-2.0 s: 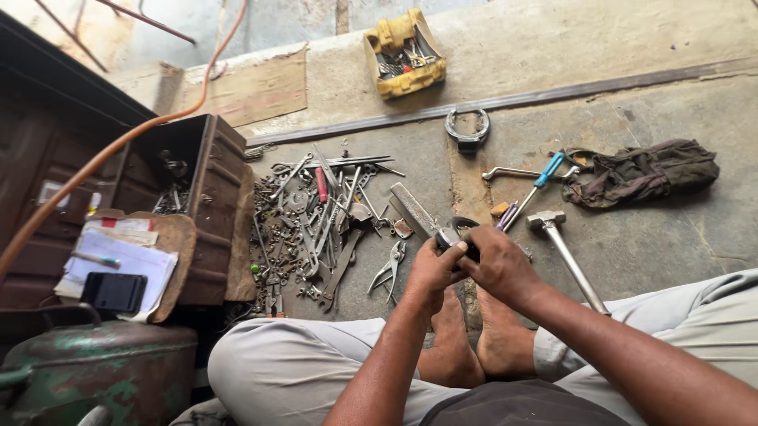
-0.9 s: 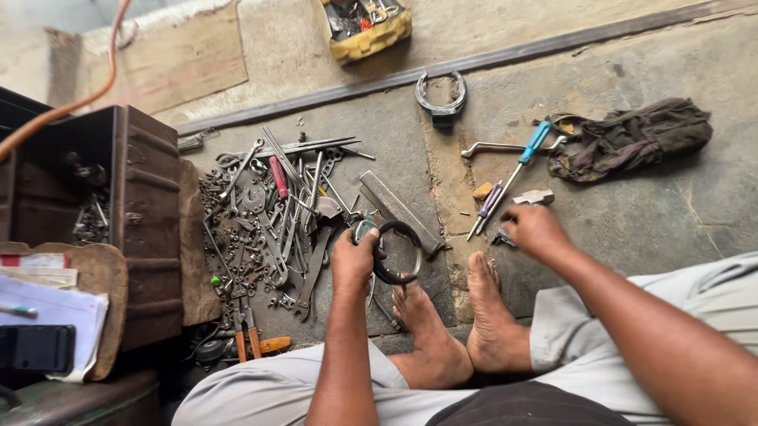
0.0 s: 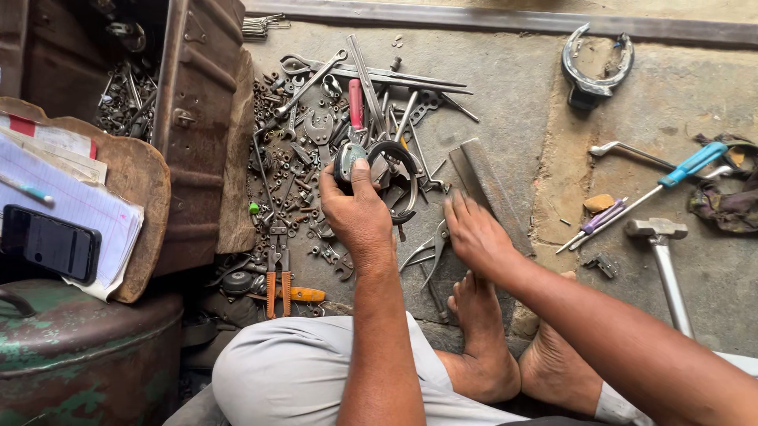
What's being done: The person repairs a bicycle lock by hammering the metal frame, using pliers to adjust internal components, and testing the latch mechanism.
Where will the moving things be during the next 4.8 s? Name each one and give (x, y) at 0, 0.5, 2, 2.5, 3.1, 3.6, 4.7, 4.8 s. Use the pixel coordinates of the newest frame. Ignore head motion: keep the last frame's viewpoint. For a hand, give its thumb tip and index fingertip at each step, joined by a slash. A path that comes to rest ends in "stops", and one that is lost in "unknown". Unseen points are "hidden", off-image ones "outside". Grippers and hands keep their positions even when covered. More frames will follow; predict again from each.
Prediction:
black ring bicycle lock: (381, 179) (390, 176) (381, 175) (380, 170) (384, 173) (390, 175) (565, 266) (572, 274)
silver pliers: (430, 251) (430, 251) (430, 251) (437, 245) (437, 267) stops
left hand: (360, 161)/(353, 164) (366, 158)/(360, 161) (351, 160)/(349, 161) (353, 159)/(349, 159) (357, 157)/(355, 158) (364, 157)/(362, 158) (542, 241)/(535, 210) (550, 256)/(540, 223)
right hand: (459, 225)/(452, 195) (453, 201)/(439, 182) (465, 199)/(454, 187) (451, 210)/(456, 204) (457, 210)/(450, 195) (439, 213)/(445, 208) (601, 242)/(609, 233) (607, 254)/(616, 245)

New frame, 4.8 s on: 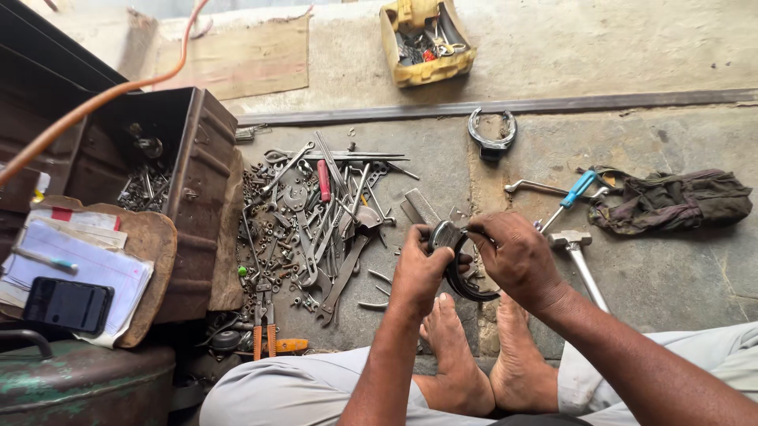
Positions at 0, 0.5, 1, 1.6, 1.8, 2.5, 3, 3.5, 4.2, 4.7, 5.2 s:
black ring bicycle lock: (462, 258) (484, 255) (499, 247) (508, 246) (491, 240) (476, 252) (476, 266) (472, 258) (429, 266) stops
left hand: (449, 251)/(440, 233) (473, 264)/(457, 242) (487, 269)/(467, 249) (510, 288)/(501, 268) (517, 287)/(527, 273) (524, 299)/(490, 257) (525, 304)/(493, 267) (521, 295)/(490, 261) (469, 277)/(447, 269) stops
right hand: (470, 233)/(473, 225) (491, 250)/(492, 235) (496, 258)/(501, 246) (516, 259)/(510, 255) (537, 260)/(523, 256) (533, 271)/(512, 271) (510, 277)/(501, 277) (510, 272)/(497, 272) (463, 260)/(458, 260) (461, 254)/(459, 257) (460, 256)/(462, 250)

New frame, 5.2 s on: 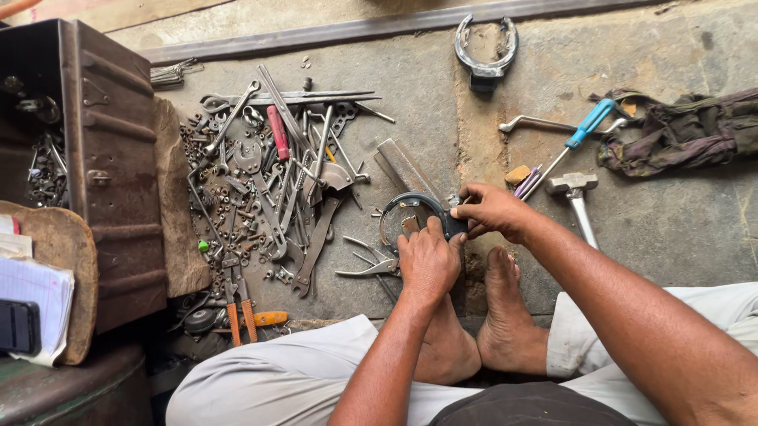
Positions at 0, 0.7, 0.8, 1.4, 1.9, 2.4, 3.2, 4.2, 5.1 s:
black ring bicycle lock: (419, 224) (424, 227) (426, 224) (423, 226) (422, 227) (421, 225) (422, 228) (424, 242) (276, 285)
steel hammer: (582, 211) (569, 235) (556, 242) (484, 237) (480, 231) (468, 230) (585, 241) (550, 230) (550, 230)
left hand: (464, 236)/(436, 227) (469, 236)/(437, 227) (472, 237)/(440, 229) (468, 238)/(437, 231) (467, 237)/(438, 232) (470, 237)/(438, 236) (470, 235)/(437, 235) (443, 247)/(432, 245) (200, 216)/(258, 238)
right hand: (454, 214)/(457, 203) (549, 208)/(556, 209) (529, 218)/(539, 205) (490, 240)/(488, 212) (486, 242)/(483, 213) (483, 240)/(479, 210) (558, 215)/(560, 218) (471, 212)/(466, 234) (385, 230)/(375, 221)

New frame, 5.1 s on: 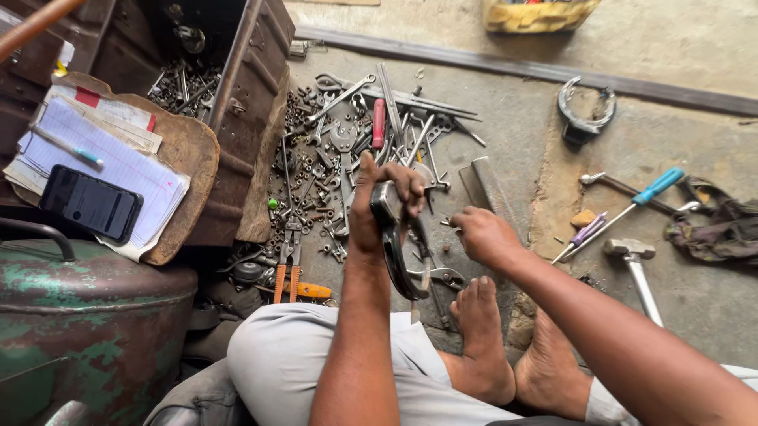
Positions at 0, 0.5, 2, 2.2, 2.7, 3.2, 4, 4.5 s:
black ring bicycle lock: (402, 240) (406, 228) (457, 243) (482, 244) (528, 284) (554, 312) (536, 307) (517, 289)
left hand: (359, 156)/(400, 193) (374, 151)/(404, 179) (432, 162)/(455, 191) (458, 160)/(461, 186) (531, 221)/(525, 230) (561, 259)/(548, 252) (545, 257)/(532, 255) (514, 248)/(498, 241)
right hand: (462, 234)/(454, 224) (446, 237)/(442, 228) (470, 217)/(463, 205) (492, 213)/(484, 202) (564, 229)/(547, 224) (577, 249)/(567, 245) (561, 250)/(548, 250) (527, 244)/(523, 244)

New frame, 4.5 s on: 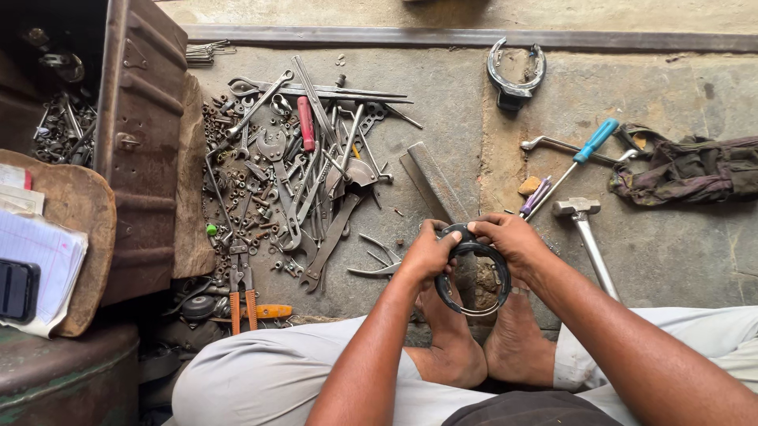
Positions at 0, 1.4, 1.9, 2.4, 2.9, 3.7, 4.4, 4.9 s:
black ring bicycle lock: (471, 273) (464, 268) (462, 264) stops
steel hammer: (590, 243) (590, 243) (601, 232) (569, 248) (517, 236) (515, 219) (521, 225) (518, 227)
right hand: (473, 226)/(470, 227) (469, 227)/(473, 228) (529, 207)/(537, 207) (538, 238)/(545, 233) (499, 252)/(502, 223) (500, 238)/(507, 229) (504, 241)/(512, 229) (505, 242)/(512, 231)

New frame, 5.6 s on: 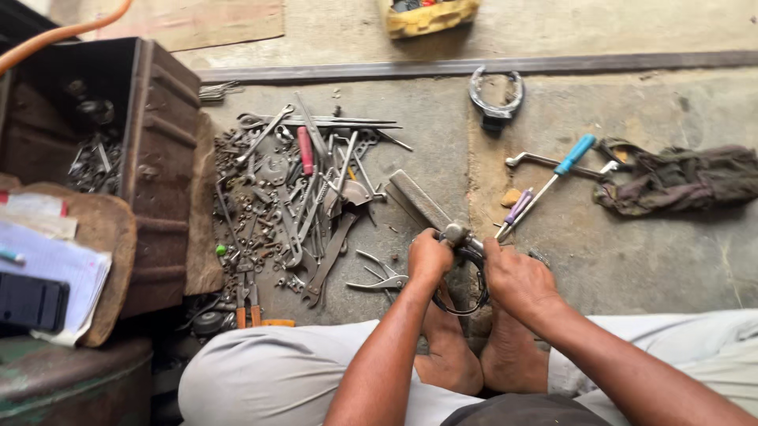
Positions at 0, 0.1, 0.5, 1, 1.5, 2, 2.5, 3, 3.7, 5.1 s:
black ring bicycle lock: (457, 276) (456, 275) (462, 277) (461, 278) (462, 274) (486, 280) (500, 311) (512, 328) (517, 329) (498, 250)
steel hammer: (475, 247) (480, 239) (508, 259) (519, 275) (584, 263) (579, 249) stops
left hand: (448, 242)/(441, 237) (450, 240)/(439, 237) (452, 238)/(438, 231) (452, 241)/(442, 237) (451, 240)/(445, 239) (482, 251)/(476, 235) (499, 275)/(494, 261) (509, 285)/(509, 269) (519, 293)/(513, 257) (448, 236)/(485, 244)
right hand: (490, 257)/(493, 247) (490, 257)/(495, 245) (492, 252)/(502, 246) (487, 250)/(501, 248) (563, 237)/(565, 251) (502, 247)/(496, 239) (508, 252)/(502, 258) (535, 268)/(521, 269) (534, 291)/(528, 267) (535, 287)/(537, 258)

